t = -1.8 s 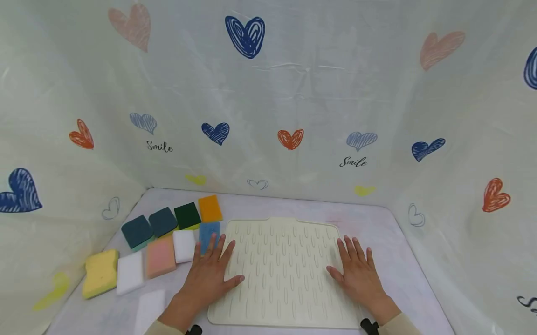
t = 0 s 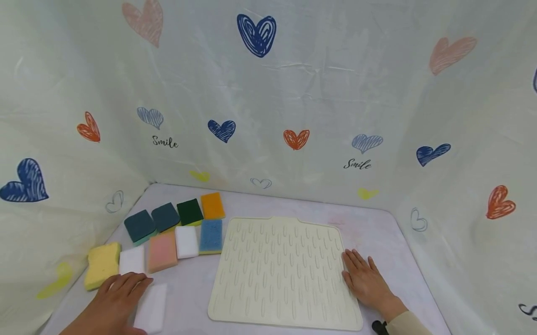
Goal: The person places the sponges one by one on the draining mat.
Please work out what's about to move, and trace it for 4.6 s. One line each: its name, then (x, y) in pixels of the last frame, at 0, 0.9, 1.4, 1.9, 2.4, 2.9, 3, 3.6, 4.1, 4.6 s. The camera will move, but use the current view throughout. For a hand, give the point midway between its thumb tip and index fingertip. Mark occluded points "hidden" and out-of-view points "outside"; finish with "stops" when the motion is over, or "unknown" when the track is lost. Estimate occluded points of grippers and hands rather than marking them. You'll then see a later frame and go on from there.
white sponge: (151, 309) (150, 309) (149, 303) (157, 277) (179, 254) (205, 238) (209, 237) (230, 233) (239, 232) (241, 232)
left hand: (144, 314) (142, 318) (143, 312) (150, 285) (170, 259) (197, 242) (201, 240) (224, 234) (232, 232) (236, 234)

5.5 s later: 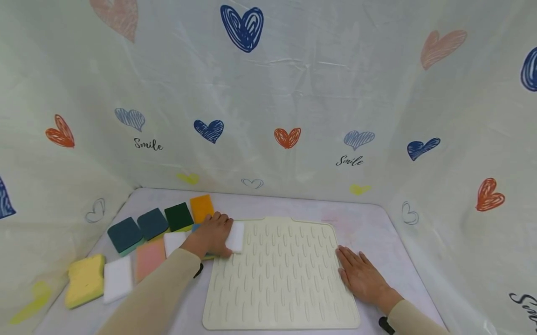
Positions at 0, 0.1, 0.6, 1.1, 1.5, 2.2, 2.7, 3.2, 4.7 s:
blue and yellow sponge: (204, 243) (204, 243) (204, 243) (204, 243) (204, 243) (205, 241) (205, 242) (202, 238) (253, 226)
left hand: (228, 240) (227, 240) (229, 238) (208, 236) (199, 239) (197, 242) (197, 244) (195, 239) (247, 227)

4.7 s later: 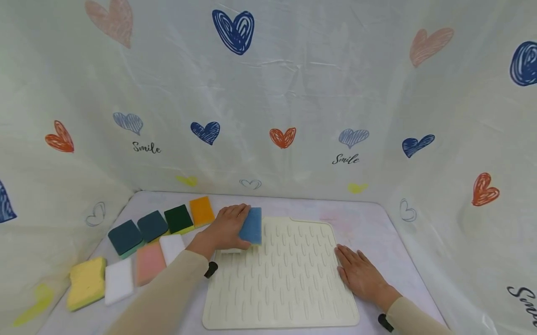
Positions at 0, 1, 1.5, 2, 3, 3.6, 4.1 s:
blue and yellow sponge: (251, 226) (256, 238) stops
left hand: (246, 227) (253, 239) (254, 240) (252, 240) (243, 233) (182, 241) (167, 250)

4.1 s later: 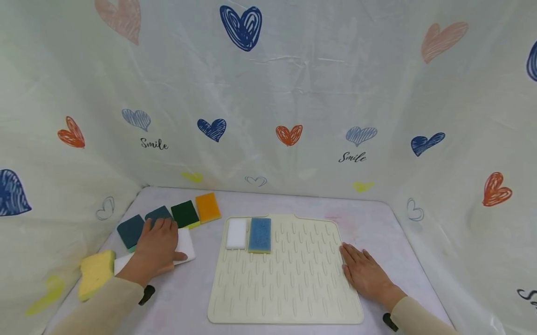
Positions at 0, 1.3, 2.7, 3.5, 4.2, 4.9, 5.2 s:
white sponge: (184, 246) (187, 242) (239, 222) (276, 227) (286, 233) stops
left hand: (174, 244) (177, 247) (231, 225) (269, 228) (281, 233) stops

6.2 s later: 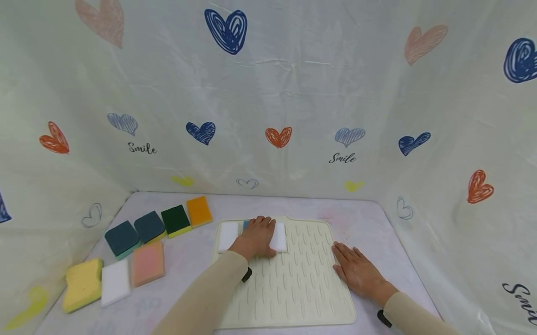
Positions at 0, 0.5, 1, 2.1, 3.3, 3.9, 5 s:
pink sponge: (149, 263) (149, 263) (149, 263) (149, 263) (147, 264) (156, 250) (201, 231)
left hand: (274, 238) (272, 232) (241, 235) (139, 266) (135, 269) (141, 253) (188, 230)

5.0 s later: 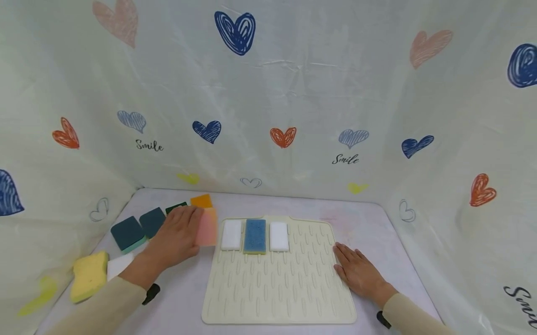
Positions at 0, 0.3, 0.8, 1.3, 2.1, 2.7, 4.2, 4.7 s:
pink sponge: (206, 227) (222, 221) (268, 219) (293, 222) (308, 233) (305, 236) stops
left hand: (192, 226) (210, 220) (257, 219) (285, 222) (301, 233) (298, 238) (300, 237) (299, 229)

